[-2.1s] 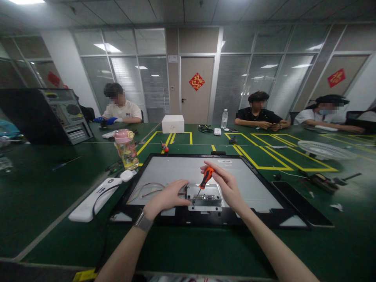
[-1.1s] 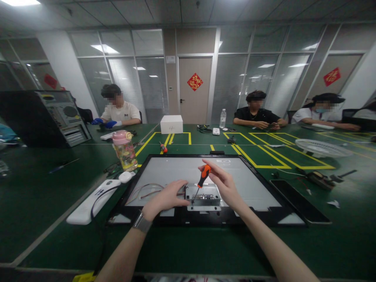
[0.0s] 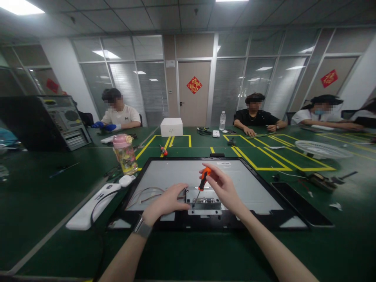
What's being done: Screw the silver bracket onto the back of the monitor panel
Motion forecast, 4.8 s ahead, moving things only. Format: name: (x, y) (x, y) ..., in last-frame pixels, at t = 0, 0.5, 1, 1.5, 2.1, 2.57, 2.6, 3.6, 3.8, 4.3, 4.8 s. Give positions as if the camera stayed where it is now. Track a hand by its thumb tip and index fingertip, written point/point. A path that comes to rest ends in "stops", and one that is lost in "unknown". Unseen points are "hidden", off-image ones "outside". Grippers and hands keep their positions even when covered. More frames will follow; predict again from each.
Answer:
orange and black screwdriver: (202, 184) (221, 176) (216, 181) (217, 183) (218, 182) (218, 182) (218, 182) (214, 184) (216, 183) (217, 182) (215, 184)
right hand: (207, 176)/(202, 165) (223, 164)/(222, 157) (214, 170)/(213, 163) (217, 167)/(215, 167) (221, 164)/(216, 164) (223, 163)/(217, 166) (223, 163)/(218, 167) (217, 166)/(209, 179) (220, 167)/(211, 175) (221, 165)/(213, 168) (213, 172)/(209, 167)

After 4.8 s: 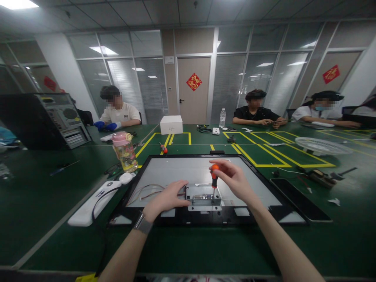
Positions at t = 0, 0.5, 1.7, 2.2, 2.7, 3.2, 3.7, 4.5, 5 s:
right hand: (213, 170)/(209, 164) (222, 169)/(217, 166) (224, 168)/(215, 163) (222, 168)/(217, 165) (219, 169)/(216, 165) (222, 168)/(216, 165) (225, 167)/(215, 163) (222, 169)/(217, 169) (222, 169)/(218, 167)

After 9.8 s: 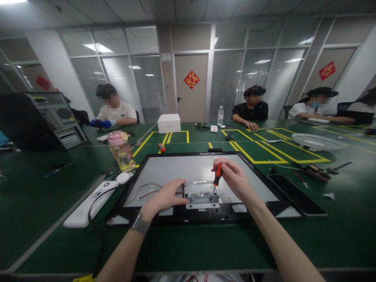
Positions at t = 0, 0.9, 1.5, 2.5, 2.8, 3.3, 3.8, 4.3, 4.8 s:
right hand: (221, 165)/(216, 166) (220, 163)/(212, 158) (215, 168)/(214, 164) (214, 168)/(210, 163) (217, 168)/(212, 165) (218, 167)/(214, 166) (218, 166)/(215, 165) (221, 165)/(215, 163) (221, 164)/(213, 161)

